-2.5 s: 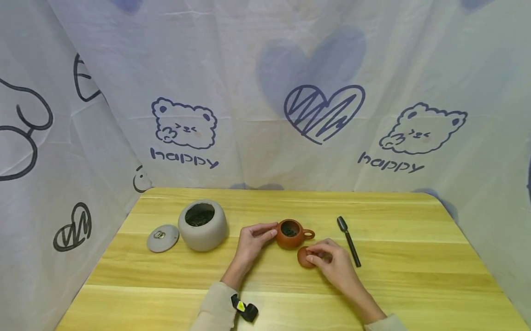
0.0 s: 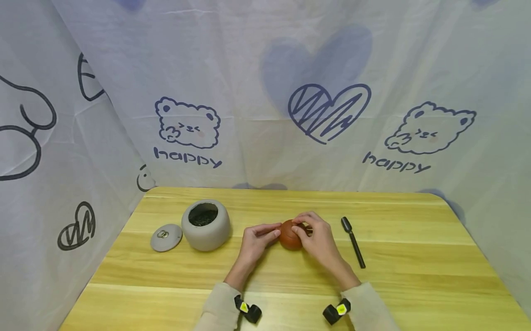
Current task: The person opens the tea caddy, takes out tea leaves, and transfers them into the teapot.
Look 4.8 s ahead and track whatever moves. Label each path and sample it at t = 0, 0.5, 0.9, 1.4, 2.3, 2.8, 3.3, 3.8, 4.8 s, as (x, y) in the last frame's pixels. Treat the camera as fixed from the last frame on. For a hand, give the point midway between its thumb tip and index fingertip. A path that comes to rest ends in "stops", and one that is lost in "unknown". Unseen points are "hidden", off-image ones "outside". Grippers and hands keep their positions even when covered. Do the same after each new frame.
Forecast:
left hand: (278, 225) (278, 225) (272, 223) (246, 220) (181, 206) (171, 213) (166, 226) stops
right hand: (289, 222) (289, 221) (288, 218) (273, 213) (238, 216) (227, 217) (219, 218) unknown

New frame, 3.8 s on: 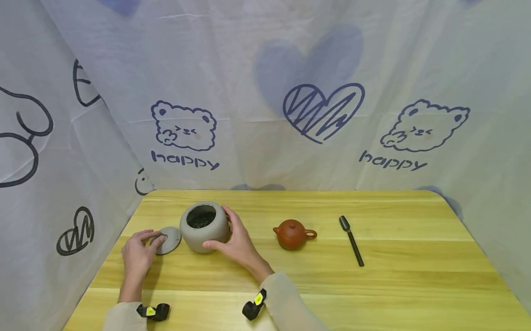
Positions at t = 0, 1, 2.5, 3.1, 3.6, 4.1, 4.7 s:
gray tea caddy lid: (166, 240) (166, 239) (164, 230) (165, 223) (183, 222) (193, 218) (199, 216)
left hand: (165, 232) (165, 230) (163, 218) (163, 210) (179, 209) (189, 204) (196, 201)

